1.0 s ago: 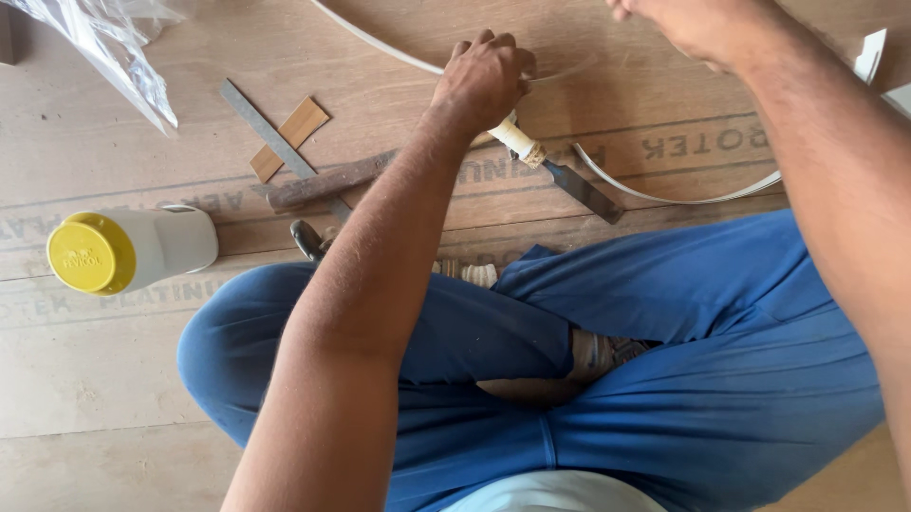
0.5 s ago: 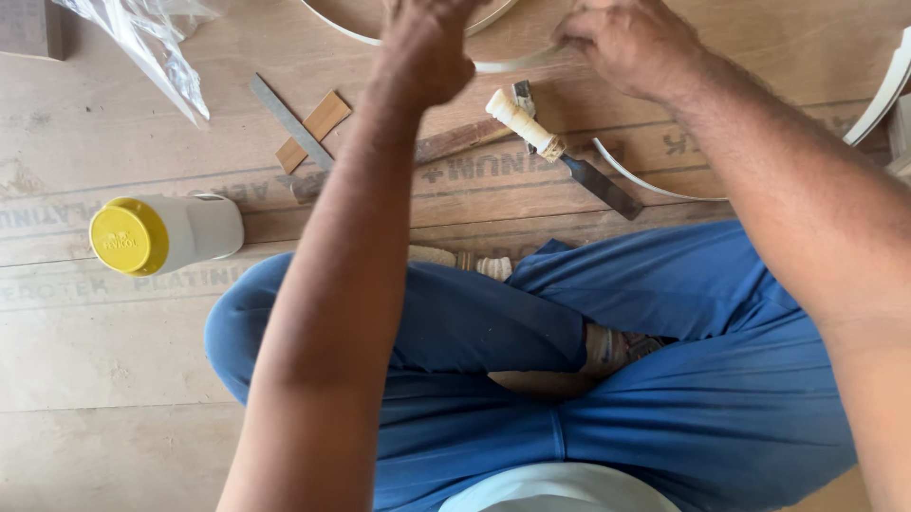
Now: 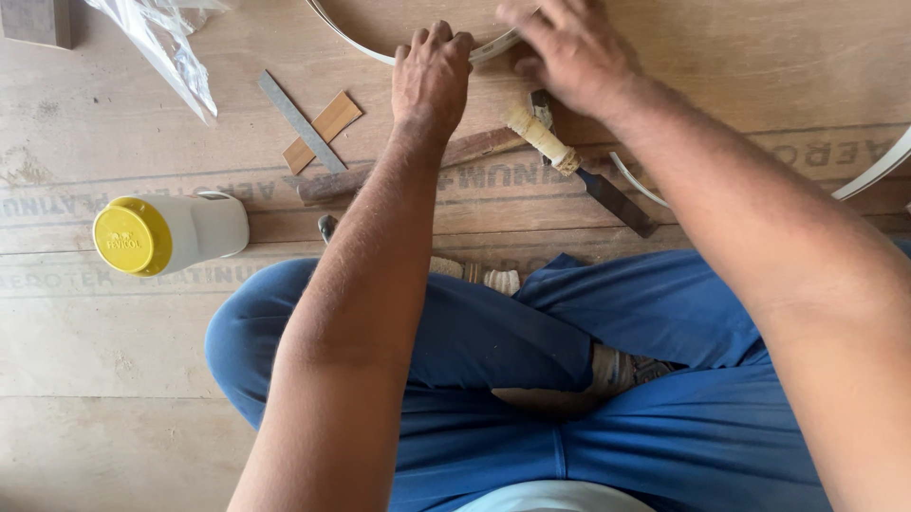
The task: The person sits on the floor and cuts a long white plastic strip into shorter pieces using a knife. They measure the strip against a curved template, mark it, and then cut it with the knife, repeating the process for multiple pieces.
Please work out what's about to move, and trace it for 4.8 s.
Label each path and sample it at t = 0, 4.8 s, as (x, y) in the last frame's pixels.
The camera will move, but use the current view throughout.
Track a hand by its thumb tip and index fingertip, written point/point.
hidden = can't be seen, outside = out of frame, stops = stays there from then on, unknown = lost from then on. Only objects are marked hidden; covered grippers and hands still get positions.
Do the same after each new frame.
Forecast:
roll of white edge banding strip: (373, 53) outside
white strip piece with printed label: (491, 47) outside
left hand: (467, 63)/(466, 46) (521, 20)/(511, 35)
right hand: (528, 49)/(515, 9) outside

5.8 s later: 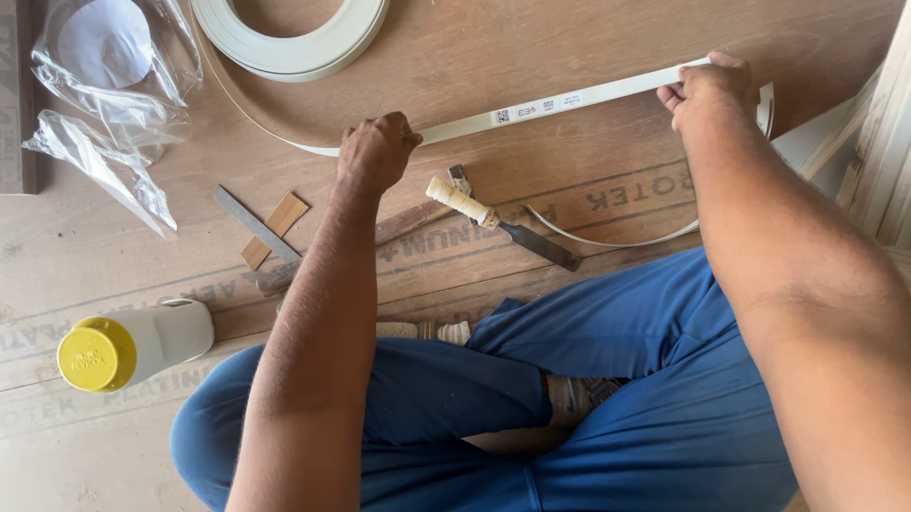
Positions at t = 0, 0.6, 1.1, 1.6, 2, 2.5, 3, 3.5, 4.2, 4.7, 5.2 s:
white strip piece with printed label: (538, 110) (547, 108) (549, 94) (533, 33) (539, 91) (543, 72) (541, 61) (544, 110) (486, 92) (502, 85) (536, 125)
left hand: (418, 136)/(408, 142) (417, 141)/(408, 146) (413, 129)/(411, 131) (389, 98)/(385, 100) (405, 125)/(404, 122) (405, 112)/(399, 112) (400, 107)/(396, 105) (418, 131)/(413, 129) (386, 132)/(381, 134) (387, 127)/(383, 129) (404, 138)/(406, 136)
right hand: (689, 76)/(715, 56) (698, 72)/(727, 58) (704, 56)/(728, 46) unknown

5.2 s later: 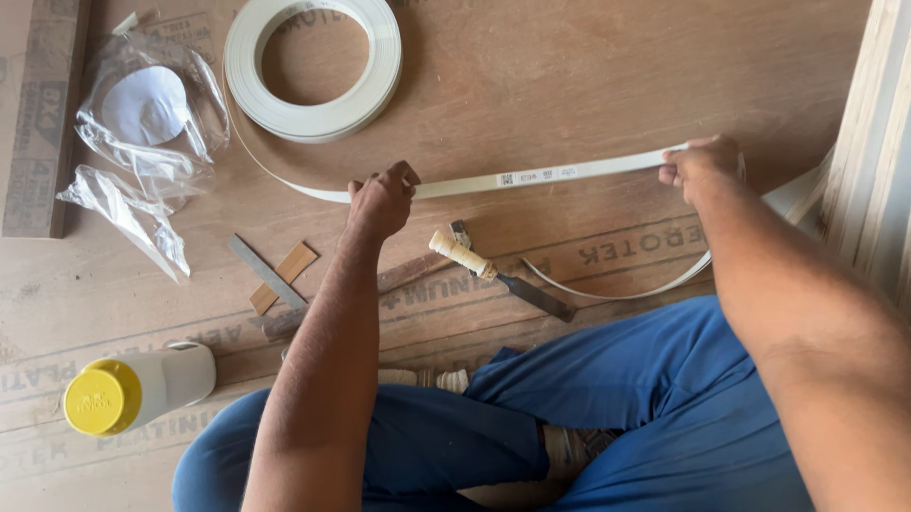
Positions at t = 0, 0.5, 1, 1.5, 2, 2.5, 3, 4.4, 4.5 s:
roll of white edge banding strip: (312, 117) (309, 112) (299, 114) (297, 114) (296, 109) (298, 101) (300, 102) (306, 106) (304, 108)
white strip piece with printed label: (538, 176) (546, 171) (558, 172) (565, 166) (567, 164) (560, 159) stops
left hand: (412, 187)/(414, 185) (418, 179)/(418, 179) (422, 179)/(432, 178) (427, 181)/(426, 178) (422, 178)/(425, 174) (426, 169)/(426, 168) (429, 169)/(427, 169) (427, 188)/(423, 174) (425, 179)/(422, 172)
right hand: (670, 155)/(689, 146) (687, 155)/(695, 147) (698, 151)/(711, 145) (707, 148)/(721, 140) (704, 141)/(716, 140) (599, 153)/(689, 135) stops

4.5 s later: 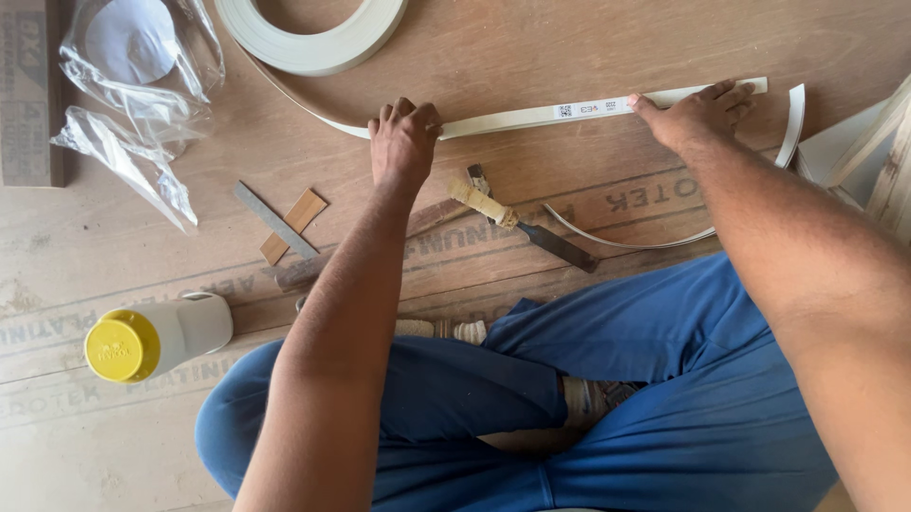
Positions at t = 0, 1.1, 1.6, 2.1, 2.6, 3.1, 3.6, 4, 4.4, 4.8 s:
roll of white edge banding strip: (309, 50) (305, 44) (305, 47) (314, 47) (318, 52) (314, 66) (278, 62) (288, 66) (319, 67) (315, 71)
white strip piece with printed label: (587, 110) (591, 103) (588, 107) (596, 115) (593, 121) (592, 125) stops
chisel with cream handle: (517, 223) (517, 223) (517, 223) (517, 223) (517, 223) (510, 221) (374, 114) (378, 112) (400, 114) (419, 109)
left hand: (440, 130)/(436, 123) (445, 116)/(447, 115) (438, 123)/(440, 110) (443, 125)/(439, 55) (430, 116)/(412, 90) (485, 176)/(463, 205) (355, 65)/(327, 67) (377, 74)/(336, 72) (427, 107)/(398, 108) (437, 110)/(416, 108)
right hand: (631, 101)/(733, 78) (633, 98)/(733, 76) (634, 101)/(733, 75) (498, 148)/(490, 130) (486, 157)/(481, 129) (500, 148)/(480, 137) (493, 143)/(484, 137) (490, 145)/(486, 139) (485, 155)/(456, 131) (480, 155)/(450, 134)

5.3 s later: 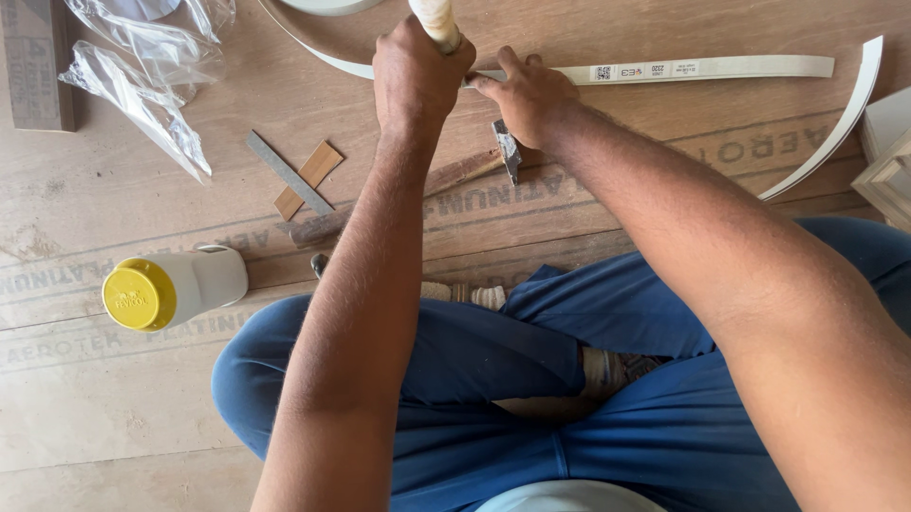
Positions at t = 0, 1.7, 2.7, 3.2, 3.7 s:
roll of white edge banding strip: (327, 6) (362, 71) stops
white strip piece with printed label: (645, 70) (817, 36) stops
chisel with cream handle: (446, 36) hidden (443, 48) (462, 44) (411, 121)
hammer with wooden handle: (436, 179) (402, 171) (334, 146) (289, 130) (319, 215)
left hand: (461, 41)/(440, 43) (419, 189)/(410, 172) (306, 98)/(298, 16) (284, 171)/(272, 134) (352, 219)/(331, 167)

